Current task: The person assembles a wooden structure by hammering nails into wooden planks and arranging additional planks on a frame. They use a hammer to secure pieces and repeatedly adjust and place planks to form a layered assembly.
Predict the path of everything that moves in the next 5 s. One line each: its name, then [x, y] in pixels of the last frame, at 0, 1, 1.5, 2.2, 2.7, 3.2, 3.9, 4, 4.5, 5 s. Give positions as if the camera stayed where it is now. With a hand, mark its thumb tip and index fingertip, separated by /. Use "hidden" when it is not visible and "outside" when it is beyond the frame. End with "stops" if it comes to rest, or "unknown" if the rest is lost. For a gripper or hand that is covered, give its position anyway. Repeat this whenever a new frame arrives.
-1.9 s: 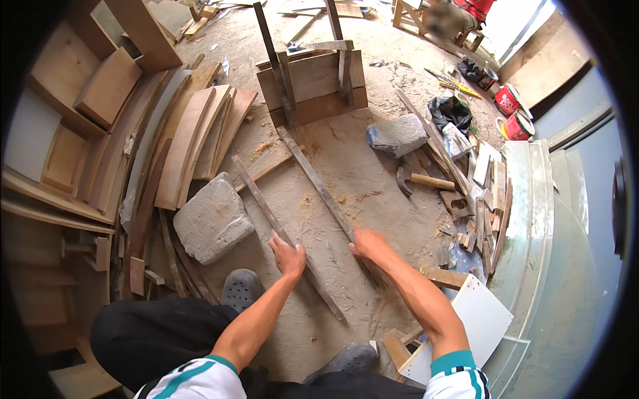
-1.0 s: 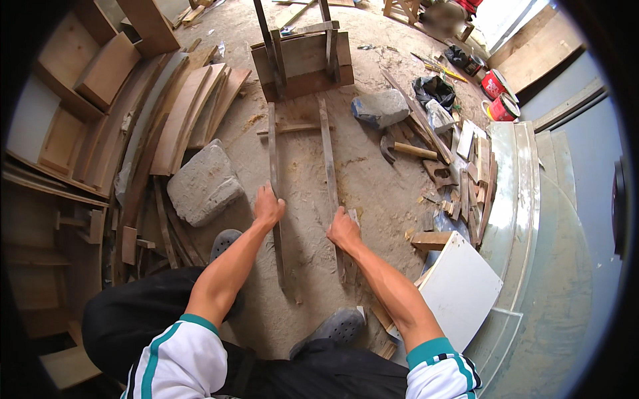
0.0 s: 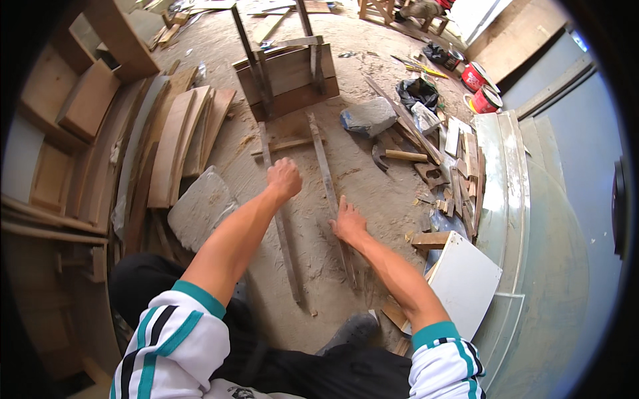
light brown plywood plank: [170, 147] [170, 147] [170, 147] [170, 147] [170, 147] [170, 147] [170, 147] [170, 147] [172, 144] [259, 161]
left hand: [301, 180]/[291, 166] [310, 126]/[305, 108] [314, 161]/[317, 147] [326, 163]/[327, 159] [322, 156]/[326, 150] [298, 130]/[300, 128] [204, 136]/[186, 126] [183, 149]/[156, 140] [180, 164]/[153, 150] [228, 199]/[233, 153]
right hand: [330, 223]/[347, 199] [331, 221]/[338, 198] [361, 236]/[368, 223] [365, 178]/[374, 167] [335, 166]/[344, 151] [335, 126]/[347, 111] [317, 172]/[321, 159] [305, 175]/[308, 162] [329, 188]/[330, 177] [339, 178]/[348, 175]

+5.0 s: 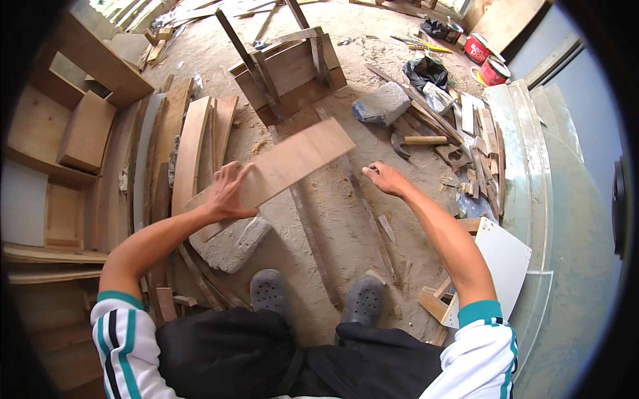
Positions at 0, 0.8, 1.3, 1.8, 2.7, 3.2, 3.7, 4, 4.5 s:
light brown plywood plank: [280, 168] [318, 167] [321, 168] [335, 168] [330, 168] [336, 166] [330, 168] [331, 166] [334, 159]
left hand: [253, 210]/[251, 163] [282, 183]/[265, 154] [262, 175]/[245, 172] [277, 176]/[260, 173] [268, 203]/[256, 177] [258, 239]/[244, 211] [266, 263]/[256, 236] [257, 264]/[246, 238] [266, 246]/[256, 220]
right hand: [364, 173]/[372, 168] [368, 165]/[373, 170] [373, 163]/[373, 167] [386, 165]/[392, 167] [379, 159]/[385, 166] [378, 159]/[392, 169] [368, 160]/[368, 175] [371, 156]/[376, 165] [373, 147]/[367, 151]

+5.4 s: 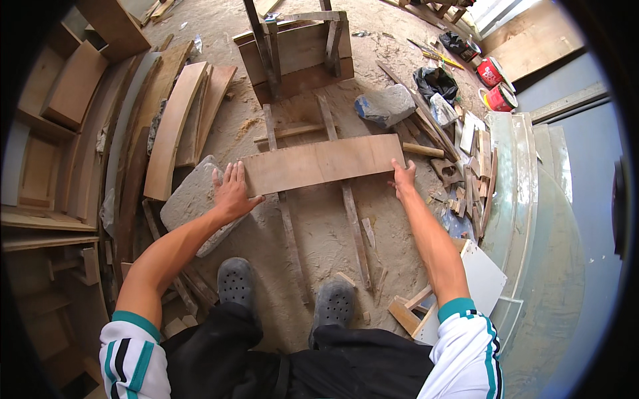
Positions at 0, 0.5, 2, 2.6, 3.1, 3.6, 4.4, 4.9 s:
light brown plywood plank: [173, 127] [173, 127] [241, 137] [342, 213] [332, 215] [334, 218] [328, 219] [330, 212]
left hand: [262, 199]/[239, 162] [244, 179]/[225, 149] [240, 213]/[207, 179] [288, 246]/[297, 205] [289, 246]/[297, 204] [290, 254]/[295, 209] [234, 223]/[234, 193] [183, 206]/[164, 200]
right hand: [392, 159]/[406, 161] [386, 158]/[404, 153] [400, 174]/[421, 168] [436, 208]/[417, 212] [407, 204]/[407, 214] [397, 195]/[406, 197] [334, 240]/[328, 201] [239, 215]/[252, 200]

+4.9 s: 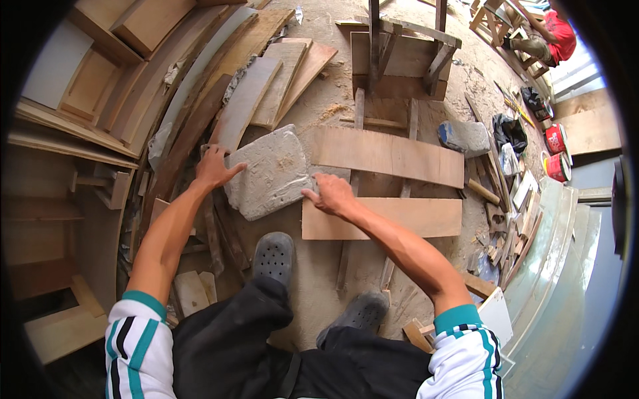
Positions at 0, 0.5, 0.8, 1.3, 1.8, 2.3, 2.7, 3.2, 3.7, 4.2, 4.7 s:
grey concrete block: [269, 173] [262, 176] [249, 166] [314, 151] [509, 200] [516, 206] [507, 138] [488, 110] [484, 99] [473, 70] [468, 75]
left hand: [243, 165]/[223, 152] [230, 151]/[213, 165] [201, 137]/[212, 151] [266, 85]/[265, 96] [412, 152]/[407, 136] [370, 170]/[376, 146] [364, 174]/[378, 144] [363, 178]/[375, 149] [361, 177]/[372, 150] [364, 180]/[375, 153] [367, 179]/[379, 152]
right hand: [302, 192]/[317, 182] [279, 196]/[303, 179] [273, 192]/[297, 168] [339, 172]/[346, 155] [520, 209]/[519, 215] [529, 218]/[525, 220] [523, 149]/[512, 149] [502, 113]/[493, 115] [495, 102]/[489, 108] [476, 75]/[473, 83] [467, 105]/[470, 102]

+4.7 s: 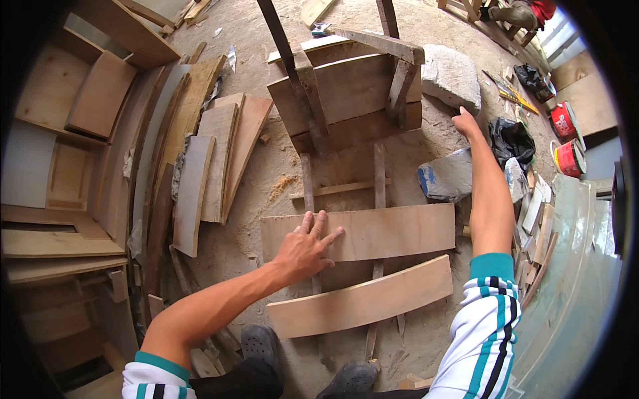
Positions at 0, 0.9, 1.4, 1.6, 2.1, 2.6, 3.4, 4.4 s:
long dark wooden batten: [377, 267] [377, 267] [377, 267] [379, 263] [386, 253] stops
light brown plywood plank: [364, 302] [355, 300] [358, 299] [360, 299] [364, 293] [359, 287] [357, 283] [357, 276]
left hand: [332, 263]/[342, 228] [328, 251]/[333, 213] [329, 300]/[340, 267] [326, 308]/[339, 270] [329, 309]/[340, 270] [319, 268]/[322, 219] [297, 256]/[309, 206] [261, 208]/[247, 183]
right hand: [455, 116]/[457, 108] [380, 313]/[377, 267] [362, 323]/[389, 306] [367, 325]/[386, 314] [379, 323]/[394, 314] [381, 311]/[384, 269] [382, 307]/[377, 264] [347, 306]/[374, 261]

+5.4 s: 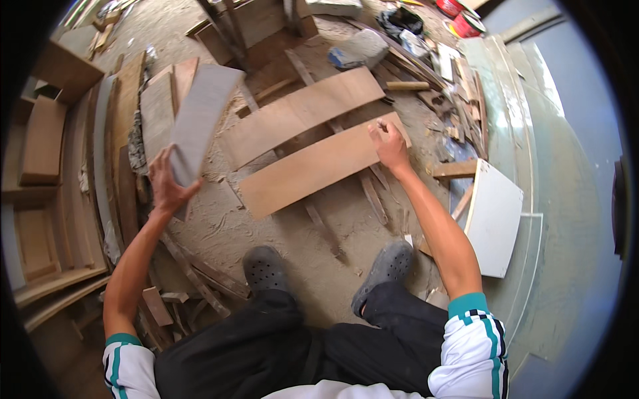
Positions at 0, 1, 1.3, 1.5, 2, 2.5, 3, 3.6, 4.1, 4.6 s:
grey laminated plank: [200, 130] [360, 214] [368, 191] [352, 124] [299, 73] [281, 63] [286, 64] [282, 67] [289, 69] [228, 94]
left hand: [197, 182]/[171, 146] [322, 238]/[325, 204] [317, 228]/[305, 200] [286, 153]/[280, 146] [240, 91]/[235, 90] [234, 84]/[230, 85] [232, 85]/[230, 86] [240, 82]/[228, 93] [238, 78]/[230, 81] [167, 96]/[168, 103]
right hand: [366, 130]/[376, 122] [399, 190]/[404, 188] [420, 151]/[415, 155] [423, 72]/[416, 80] [351, 53]/[356, 52] [335, 40]/[339, 43] [334, 38]/[338, 41] [335, 42]/[337, 40] [342, 44]/[346, 49] [336, 89]/[338, 87]

